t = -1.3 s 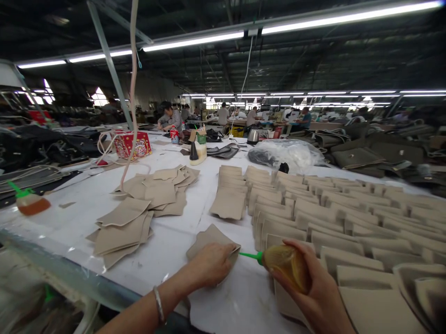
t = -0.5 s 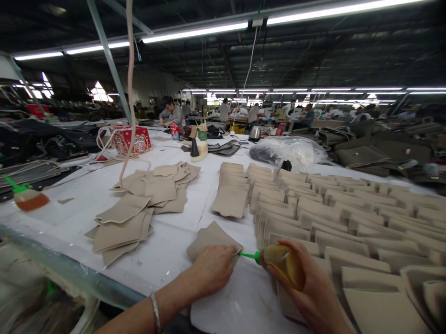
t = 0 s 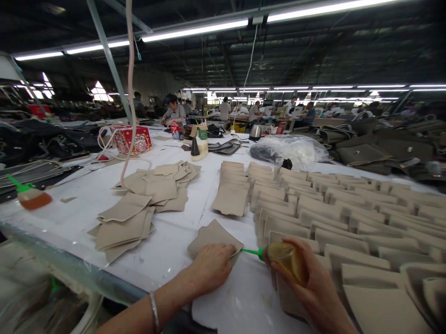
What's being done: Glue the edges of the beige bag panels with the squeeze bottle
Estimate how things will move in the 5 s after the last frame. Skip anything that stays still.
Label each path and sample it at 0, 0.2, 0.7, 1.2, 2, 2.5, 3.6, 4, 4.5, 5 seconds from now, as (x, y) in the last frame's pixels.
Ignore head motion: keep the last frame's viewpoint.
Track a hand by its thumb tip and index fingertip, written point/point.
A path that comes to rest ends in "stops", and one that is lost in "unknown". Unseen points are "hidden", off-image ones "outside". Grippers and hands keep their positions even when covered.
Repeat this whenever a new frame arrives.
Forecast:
glue squeeze bottle with green nozzle: (284, 260) (281, 268) (278, 283) (276, 292) (279, 288) (277, 296) (289, 271) (286, 279) (290, 275) (284, 281)
right hand: (278, 263)/(283, 245) (277, 269)/(281, 250) (275, 281)/(280, 259) (271, 290)/(276, 266) (270, 290)/(277, 268) (271, 297)/(278, 273) (282, 275)/(287, 256) (281, 278)/(287, 259) (283, 277)/(288, 259) (279, 280)/(285, 261)

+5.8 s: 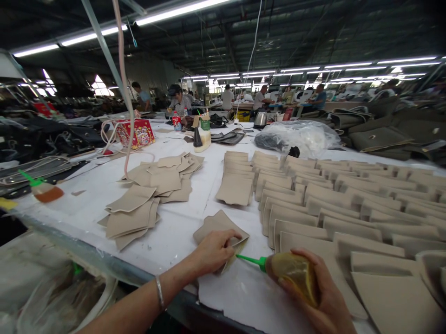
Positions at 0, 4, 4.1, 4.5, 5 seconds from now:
glue squeeze bottle with green nozzle: (291, 274) (421, 313) (396, 305) (354, 283) (295, 254)
beige bag panel: (220, 236) (234, 200) stops
left hand: (228, 250)/(243, 241) (238, 276)/(239, 260) (238, 272)/(239, 259) (231, 250)/(246, 238) (234, 249)/(247, 240)
right hand: (289, 269)/(294, 252) outside/(404, 280) (411, 306)/(377, 270) (350, 281)/(353, 254) (286, 255)/(293, 235)

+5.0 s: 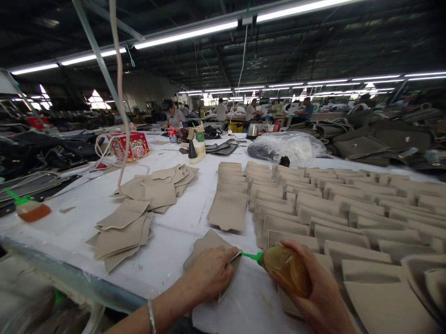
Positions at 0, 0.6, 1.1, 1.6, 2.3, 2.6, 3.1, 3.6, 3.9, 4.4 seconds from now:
glue squeeze bottle with green nozzle: (284, 266) (285, 270) (288, 268) (286, 284) (284, 301) (286, 300) (280, 309) (285, 297) (285, 299) (286, 286)
right hand: (276, 268)/(282, 247) (279, 270)/(284, 250) (283, 272)/(286, 253) (281, 286)/(284, 263) (276, 307)/(281, 279) (278, 304)/(283, 278) (276, 306)/(280, 276) (278, 299)/(282, 275) (277, 301)/(281, 275) (280, 289)/(284, 266)

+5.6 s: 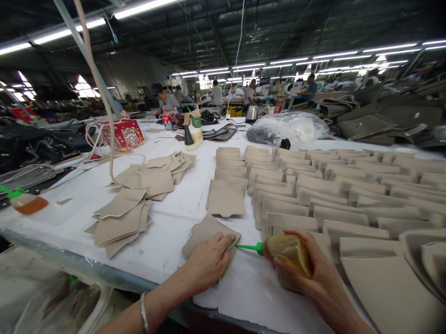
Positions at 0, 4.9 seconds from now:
beige bag panel: (211, 244) (226, 201)
left hand: (226, 249)/(237, 240) (230, 273)/(231, 253)

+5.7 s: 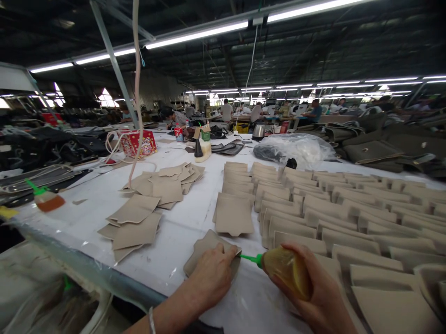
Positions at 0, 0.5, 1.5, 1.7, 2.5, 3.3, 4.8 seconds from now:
glue squeeze bottle with green nozzle: (285, 269) (283, 267) (289, 263) (289, 270) (288, 283) (286, 288) (286, 298)
right hand: (279, 271)/(285, 250) (276, 268)/(279, 249) (283, 263)/(289, 247) (283, 266)/(288, 250) (284, 283)/(285, 263) (281, 283)/(285, 261) (281, 299)/(286, 275)

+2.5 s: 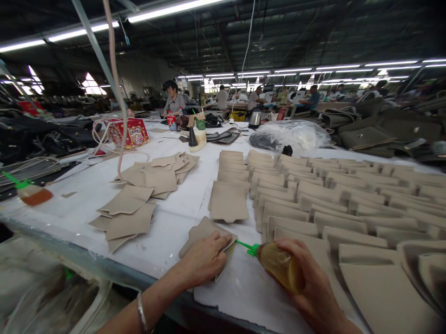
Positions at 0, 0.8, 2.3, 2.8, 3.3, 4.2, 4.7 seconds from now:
glue squeeze bottle with green nozzle: (279, 263) (278, 268) (277, 277) (276, 287) (276, 274) (279, 253) (287, 272)
left hand: (219, 253)/(234, 238) (220, 255)/(231, 237) (221, 255)/(229, 237) (220, 255)/(230, 237) (218, 253)/(231, 237) (218, 254)/(233, 238) (215, 249)/(222, 236)
right hand: (275, 263)/(277, 245) (273, 264)/(278, 244) (272, 278)/(278, 256) (272, 283)/(277, 260) (271, 272)/(277, 252) (274, 250)/(280, 234) (286, 264)/(283, 250)

